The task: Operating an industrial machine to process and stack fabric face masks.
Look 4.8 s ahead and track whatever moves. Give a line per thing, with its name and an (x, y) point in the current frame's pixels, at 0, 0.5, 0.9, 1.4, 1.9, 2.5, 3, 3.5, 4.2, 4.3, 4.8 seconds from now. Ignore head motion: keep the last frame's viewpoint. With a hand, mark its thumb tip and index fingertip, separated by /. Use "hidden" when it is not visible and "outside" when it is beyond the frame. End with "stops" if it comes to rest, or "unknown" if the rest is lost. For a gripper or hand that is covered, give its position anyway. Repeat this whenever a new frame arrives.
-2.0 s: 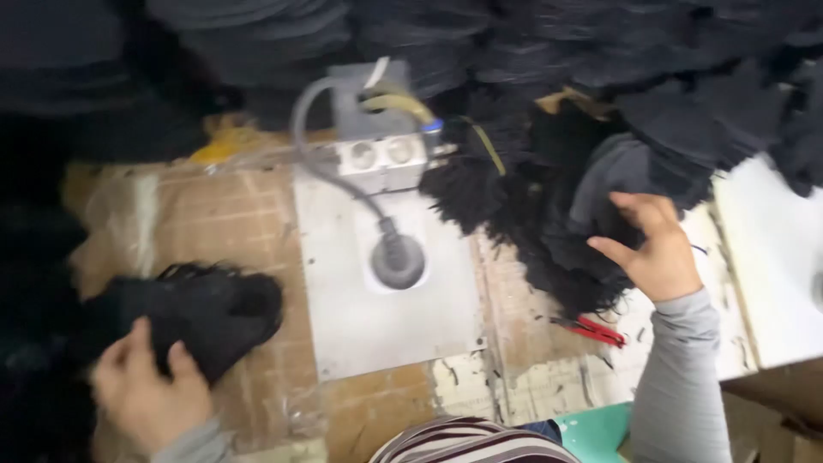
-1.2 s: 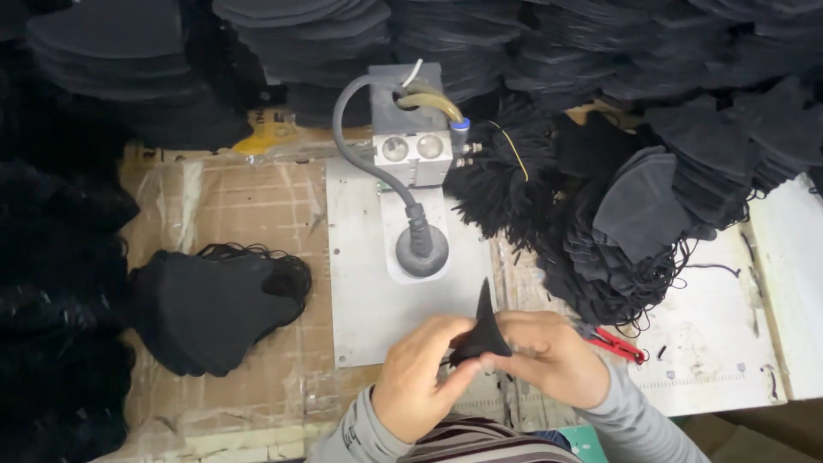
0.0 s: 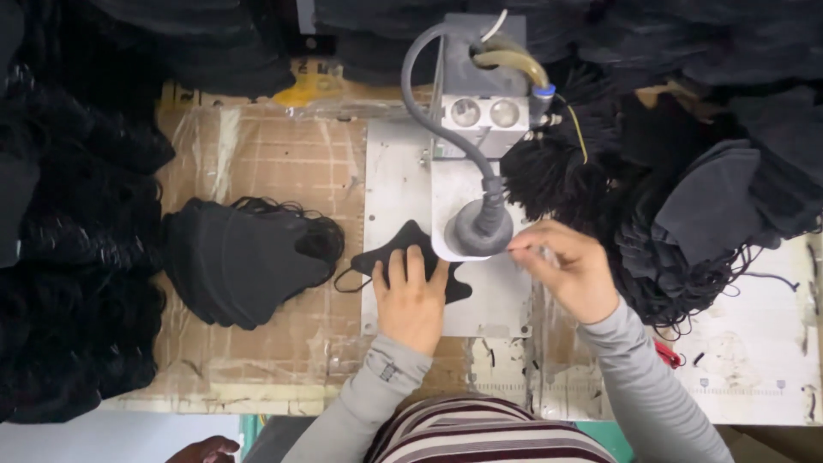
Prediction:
black face mask: (411, 264) (413, 261) (412, 257) (415, 229) (411, 225) (402, 234) (280, 243) (264, 262) stops
black face mask: (714, 199) (714, 199) (714, 199) (714, 199) (714, 199) (714, 199) (714, 199) (704, 251) (508, 303) (537, 304) (473, 283)
left hand: (438, 283)/(442, 252) (456, 293)/(442, 250) (457, 289)/(440, 246) (449, 260)/(432, 215) (443, 257)/(428, 209) (427, 265)/(409, 216) (273, 270)/(251, 230) (432, 334)/(428, 305) (519, 348)/(508, 321) (529, 357)/(517, 317) (429, 328)/(434, 315)
right hand: (520, 251)/(516, 241) (473, 250)/(471, 231) (466, 246)/(472, 232) (496, 268)/(490, 254) (480, 247)/(480, 231) unknown

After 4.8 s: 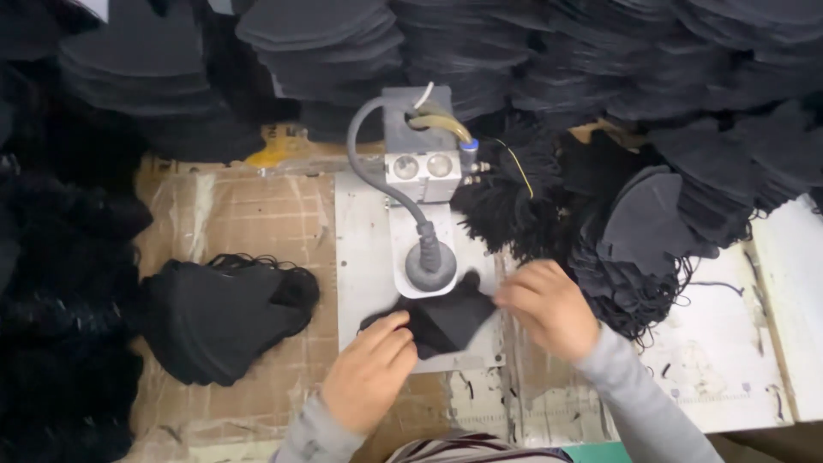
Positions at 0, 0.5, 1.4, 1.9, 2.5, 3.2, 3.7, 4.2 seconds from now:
black face mask: (444, 318) (403, 311) (389, 302) (387, 275) (386, 271) (364, 303) (255, 307) (255, 307)
black face mask: (646, 221) (646, 221) (646, 221) (646, 221) (646, 221) (646, 221) (646, 221) (673, 236)
left hand: (407, 364)/(411, 352) (424, 325)/(416, 307) (428, 325)/(414, 287) (421, 302)/(403, 263) (421, 296)/(401, 258) (351, 317)/(350, 281) (258, 330)/(219, 306) (483, 357)/(485, 327)
right hand: (511, 307)/(508, 297) (510, 241)/(509, 234) (448, 284)/(449, 275) (477, 316)/(466, 306) (461, 288)/(456, 272) (645, 273)/(667, 257) (619, 265)/(641, 230) (671, 281)/(673, 274)

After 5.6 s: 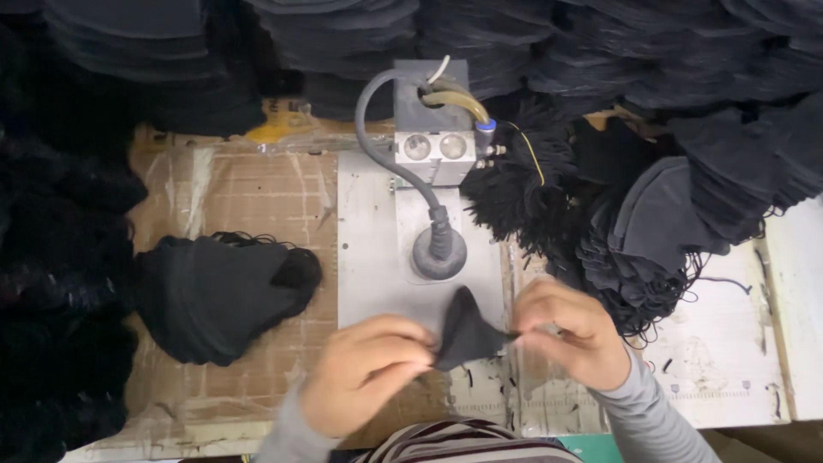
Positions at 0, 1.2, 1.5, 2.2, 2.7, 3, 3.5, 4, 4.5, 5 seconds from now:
black face mask: (468, 332) (383, 290) (379, 286) (381, 265) (376, 257) (377, 254) (393, 293) (238, 281) (239, 295) (239, 295)
black face mask: (662, 212) (662, 212) (662, 212) (662, 212) (662, 212) (662, 212) (662, 212) (662, 212) (662, 212) (508, 329)
left hand: (420, 363)/(425, 350) (433, 318)/(408, 273) (430, 315)/(405, 270) (422, 291)/(393, 250) (419, 283)/(390, 240) (417, 280)/(390, 238) (381, 304)/(380, 265) (222, 305)/(196, 279) (196, 315)/(149, 297) (500, 379)/(490, 344)
right hand: (513, 347)/(522, 335) (458, 276)/(457, 262) (450, 271)/(447, 258) (483, 310)/(471, 303) (452, 272)/(448, 255) (453, 270)/(450, 256) (516, 308)/(513, 295) (617, 422)/(633, 406) (630, 255)/(653, 218) (512, 368)/(530, 350)

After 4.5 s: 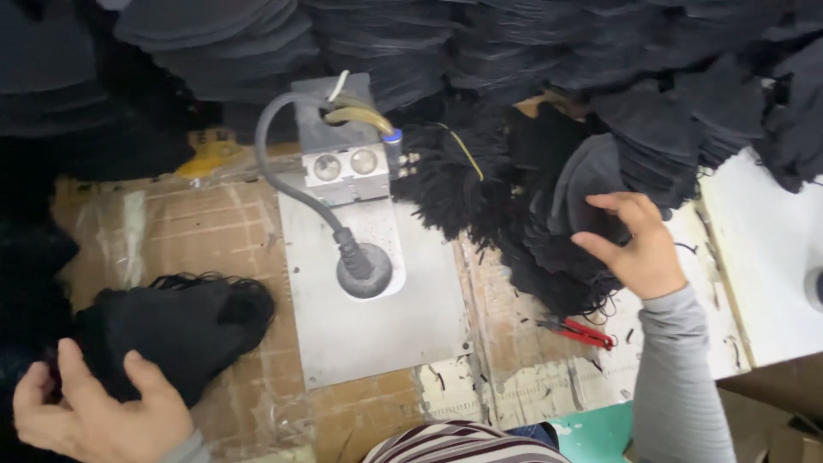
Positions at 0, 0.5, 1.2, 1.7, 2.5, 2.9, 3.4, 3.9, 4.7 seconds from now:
black face mask: (597, 180) (465, 331) (384, 318) (346, 305) (335, 304) (332, 280) (327, 271) (322, 269) (165, 345)
left hand: (140, 364)/(80, 354) (460, 384)/(445, 350) (397, 357)/(386, 321) (392, 324)/(378, 297) (386, 327)/(366, 285) (378, 304)/(353, 264) (372, 292)/(346, 253) (370, 288)/(337, 249) (170, 380)/(95, 366)
right hand: (579, 239)/(595, 200) (474, 370)/(489, 348) (463, 220)/(450, 208) (432, 278)/(426, 262) (416, 278)/(412, 265) (448, 304)/(434, 300) (420, 275)/(413, 263) (412, 275)/(406, 265) (601, 235)/(607, 221)

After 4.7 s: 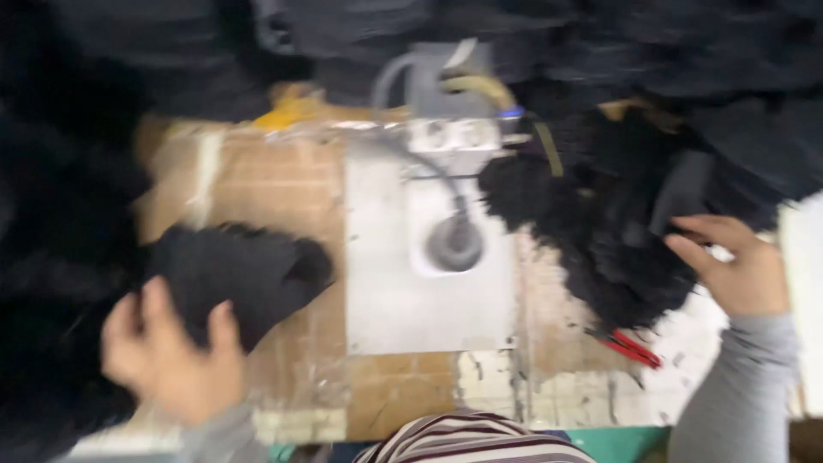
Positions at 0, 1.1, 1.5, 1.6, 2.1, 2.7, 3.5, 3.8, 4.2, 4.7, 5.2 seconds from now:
black face mask: (684, 193) (433, 294) (403, 266) (403, 267) (399, 265) (396, 241) (394, 237) (395, 243) (395, 313) (230, 263) hidden
stack of black face masks: (231, 288) (231, 288) (231, 288) (231, 288) (231, 288) (231, 288) (231, 288) (231, 288) (231, 288) (231, 288) (235, 263)
left hand: (236, 312)/(176, 286) (440, 328)/(430, 289) (434, 299)/(432, 259) (436, 299)/(432, 258) (438, 297)/(430, 257) (430, 271)/(419, 233) (430, 265)/(416, 227) (427, 275)/(411, 236) (368, 322)/(374, 297) (275, 281)/(230, 251) (277, 267)/(180, 264)
right hand: (676, 243)/(686, 230) (536, 207)/(525, 193) (489, 261)/(487, 246) (478, 259)/(476, 244) (466, 250)/(466, 235) (492, 292)/(478, 283) (468, 259)/(468, 240) (497, 264)/(497, 249) (474, 333)/(467, 293) (361, 277)/(350, 240) (294, 276)/(271, 203)

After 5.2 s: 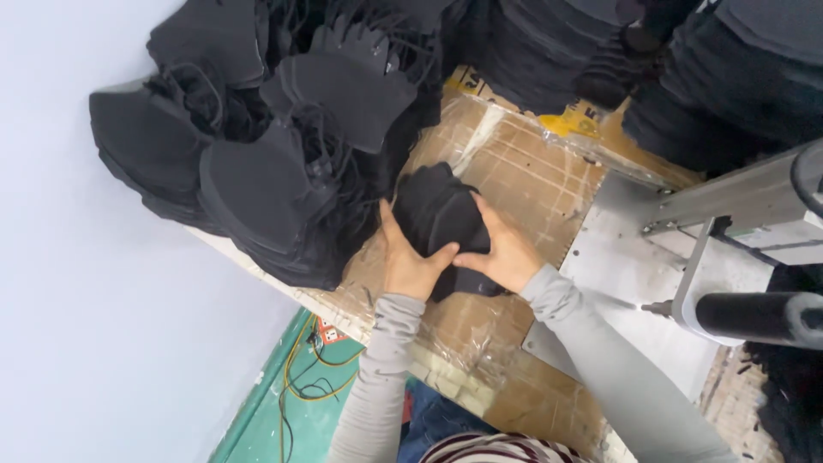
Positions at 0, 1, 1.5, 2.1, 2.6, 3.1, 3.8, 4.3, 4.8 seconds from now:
stack of black face masks: (441, 225) (494, 296) (500, 284) (524, 277) (518, 286) (523, 296) (514, 312) (433, 145) (412, 129)
black face mask: hidden hidden hidden hidden hidden (629, 171) (808, 34) stops
left hand: (455, 246)/(381, 199) (477, 317)/(450, 221) (493, 320)/(458, 220) (494, 247)/(490, 241) (495, 316)/(488, 221) (503, 321)/(488, 247) (484, 327)/(495, 271) (443, 152)/(417, 148) (385, 192)/(357, 173)
right hand: (459, 261)/(477, 192) (509, 318)/(503, 260) (500, 315)/(515, 225) (506, 299)/(532, 228) (516, 313)/(530, 232) (653, 211)/(647, 198) (517, 328)/(526, 258) (706, 423)/(709, 410) (807, 419)/outside

